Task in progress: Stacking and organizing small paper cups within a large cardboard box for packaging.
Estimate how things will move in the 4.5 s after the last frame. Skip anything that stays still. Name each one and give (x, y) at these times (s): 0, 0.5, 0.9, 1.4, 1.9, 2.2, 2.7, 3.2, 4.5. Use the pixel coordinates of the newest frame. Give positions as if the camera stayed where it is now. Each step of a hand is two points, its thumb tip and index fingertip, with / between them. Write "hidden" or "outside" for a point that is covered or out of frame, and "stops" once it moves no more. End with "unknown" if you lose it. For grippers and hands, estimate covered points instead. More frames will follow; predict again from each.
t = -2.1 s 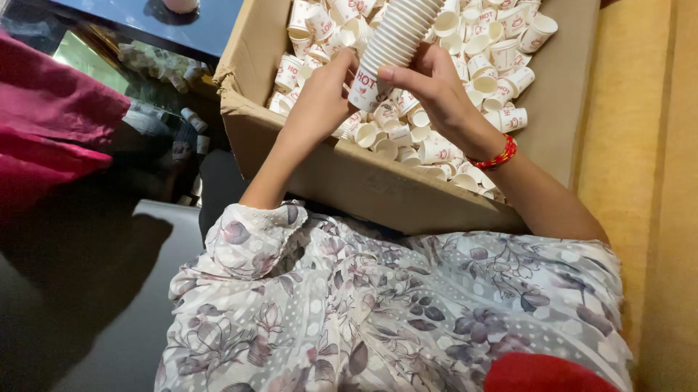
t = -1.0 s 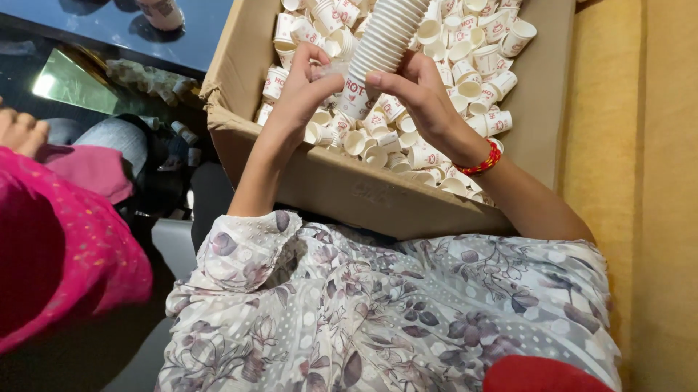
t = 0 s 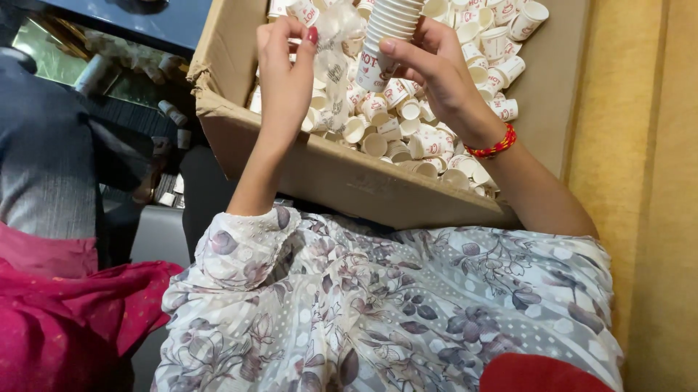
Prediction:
tall stack of paper cups: (388, 35) (403, 22) (397, 18) (390, 9) (388, 3) (387, 2) outside (360, 9) (338, 80)
clear printed plastic sleeve: (334, 65) (350, 83) (344, 93) (329, 91) (325, 85) (324, 80) (315, 82) (310, 73) hidden
left hand: (310, 34)/(304, 36) (347, 56)/(340, 62) (360, 86)/(345, 79) (337, 55)/(320, 49) (312, 50)/(305, 52) (314, 45)/(300, 51) (296, 58)/(298, 49) (295, 55)/(300, 42) (305, 62)/(313, 57)
right hand: (391, 45)/(383, 33) (427, 14)/(423, 1) (400, 28)/(395, 8) (380, 31)/(369, 15) (369, 32)/(359, 16) (362, 39)/(353, 21) (336, 48)/(335, 24) (323, 72)/(329, 33) (384, 37)/(312, 67)

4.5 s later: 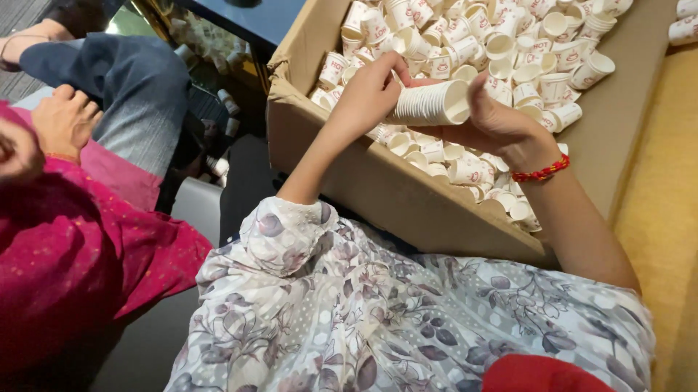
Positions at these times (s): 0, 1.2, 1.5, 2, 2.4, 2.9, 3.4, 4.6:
tall stack of paper cups: (428, 105) (403, 113) (404, 119) (402, 109) (404, 101) (372, 92) (418, 108) hidden
clear printed plastic sleeve: hidden hidden (388, 120) (373, 71) (389, 67) (344, 76) (409, 110) hidden
left hand: (394, 81)/(402, 78) (381, 85)/(389, 77) (383, 83)/(390, 73) (423, 107)/(425, 98) (422, 110)/(426, 98) (428, 101)/(428, 90) (416, 72)/(414, 60) (409, 71)/(413, 63)
right hand: (487, 76)/(403, 87) (414, 93)/(395, 100) (417, 119)/(404, 103) (422, 125)/(418, 110) (420, 126)/(420, 105) (422, 107)/(420, 90) (442, 94)/(453, 97) unknown

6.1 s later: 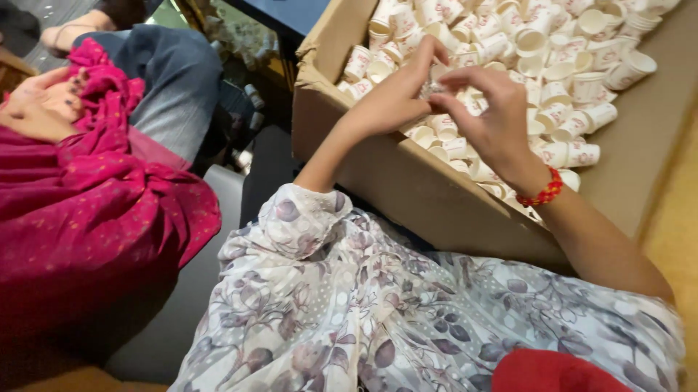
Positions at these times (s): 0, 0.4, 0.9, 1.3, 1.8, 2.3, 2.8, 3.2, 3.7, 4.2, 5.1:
tall stack of paper cups: (434, 93) (446, 101) (440, 94) hidden hidden hidden hidden hidden hidden (476, 23) (404, 35)
clear printed plastic sleeve: (434, 93) (446, 101) (440, 94) hidden hidden hidden hidden hidden hidden (476, 23) (404, 35)
left hand: (446, 104)/(444, 61) (450, 130)/(456, 91) (440, 119)/(453, 80) (434, 115)/(454, 69) (427, 114)/(450, 68) (421, 109)/(449, 70) (419, 106)/(449, 70) (420, 109)/(449, 70) (420, 108)/(449, 69) (439, 103)/(411, 28) (402, 47)/(413, 24)
right hand: (440, 92)/(446, 81) (454, 96)/(450, 102) (440, 107)/(438, 94) (443, 115)/(433, 97) (439, 123)/(429, 111) (441, 126)/(427, 111) (444, 129)/(428, 111) (446, 129)/(430, 117) (445, 128)/(430, 115) (512, 48)/(516, 42) (414, 134)/(416, 105)

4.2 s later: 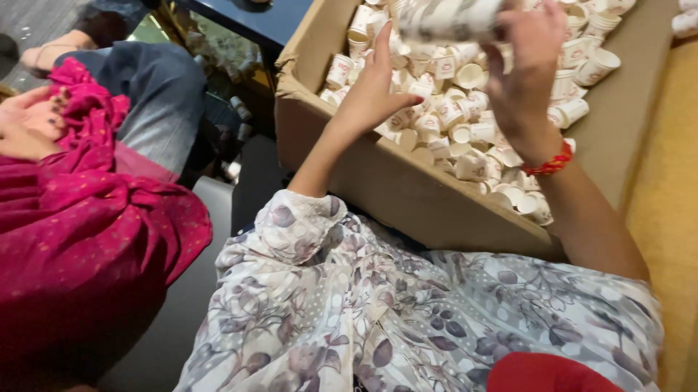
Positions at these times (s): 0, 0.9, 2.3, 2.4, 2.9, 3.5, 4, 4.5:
tall stack of paper cups: (453, 20) (384, 33) outside outside outside outside hidden hidden
clear printed plastic sleeve: (453, 20) (384, 33) outside outside outside outside hidden hidden
left hand: (421, 98)/(390, 26) (382, 45)/(391, 22) outside outside (370, 104)/(389, 85) (368, 101)/(384, 88) (354, 110)/(367, 86) (385, 132)/(398, 98)
right hand: (488, 42)/(492, 37) (399, 129)/(399, 101) (415, 180)/(367, 149) (413, 176)/(364, 146) (502, 93)/(516, 74) (475, 125)/(481, 118) (444, 133)/(450, 121) (412, 134)/(422, 111)

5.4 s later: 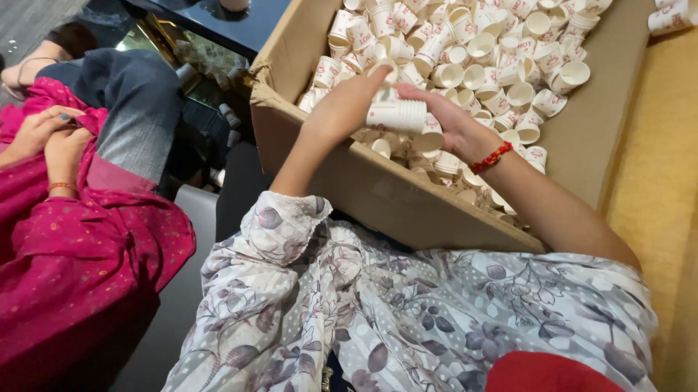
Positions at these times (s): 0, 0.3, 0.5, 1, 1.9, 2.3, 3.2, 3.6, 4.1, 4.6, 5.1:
short stack of paper cups: (396, 117) (414, 104) (408, 131) (417, 158) (413, 153) (417, 103) (413, 98) (390, 86) (396, 84) (386, 76) (390, 111)
white paper cup with red print: (429, 135) (440, 124) (438, 122) (443, 121) hidden hidden hidden hidden hidden hidden hidden
left hand: (376, 102)/(386, 72) (387, 123)/(419, 64) (394, 145)/(435, 71) (402, 116)/(390, 47) (388, 122)/(385, 92) (382, 117)/(373, 82) (398, 129)/(416, 76) (393, 115)/(392, 63) (399, 118)/(401, 39) (394, 108)/(399, 31) (378, 137)/(403, 90)
right hand: (403, 88)/(390, 91) (431, 72)/(419, 77) (434, 75)/(431, 68) (424, 68)/(408, 60) (418, 155)/(437, 140) (428, 111)/(429, 83) (467, 34)/(454, 40) (406, 73)/(403, 56) (421, 61)/(424, 29) (416, 69)/(395, 64) (408, 145)/(413, 115)

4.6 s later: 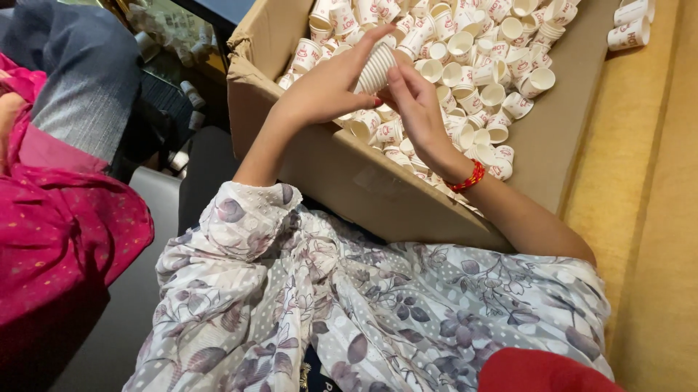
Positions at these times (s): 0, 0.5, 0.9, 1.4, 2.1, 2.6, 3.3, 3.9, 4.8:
short stack of paper cups: (374, 70) (374, 106) (372, 104) (365, 100) (364, 71) (369, 86) (390, 100) (392, 81) (378, 91)
white paper cup with red print: hidden hidden hidden hidden (414, 81) (402, 117) (416, 95) (414, 62) hidden
left hand: (378, 103)/(389, 24) (360, 132)/(386, 85) (369, 136)/(381, 84) (358, 127)/(375, 80) (358, 104)/(372, 29) (366, 122)/(399, 45) (363, 113)/(388, 80) (363, 107)/(397, 40) (357, 110)/(380, 73)
right hand: (402, 65)/(381, 58) (386, 141)/(392, 111) (356, 145)/(349, 134) (363, 137)/(358, 124) (404, 73)/(391, 56) (390, 132)/(382, 117) (403, 98)/(394, 69) (424, 57)/(416, 75) (440, 134)/(451, 117)

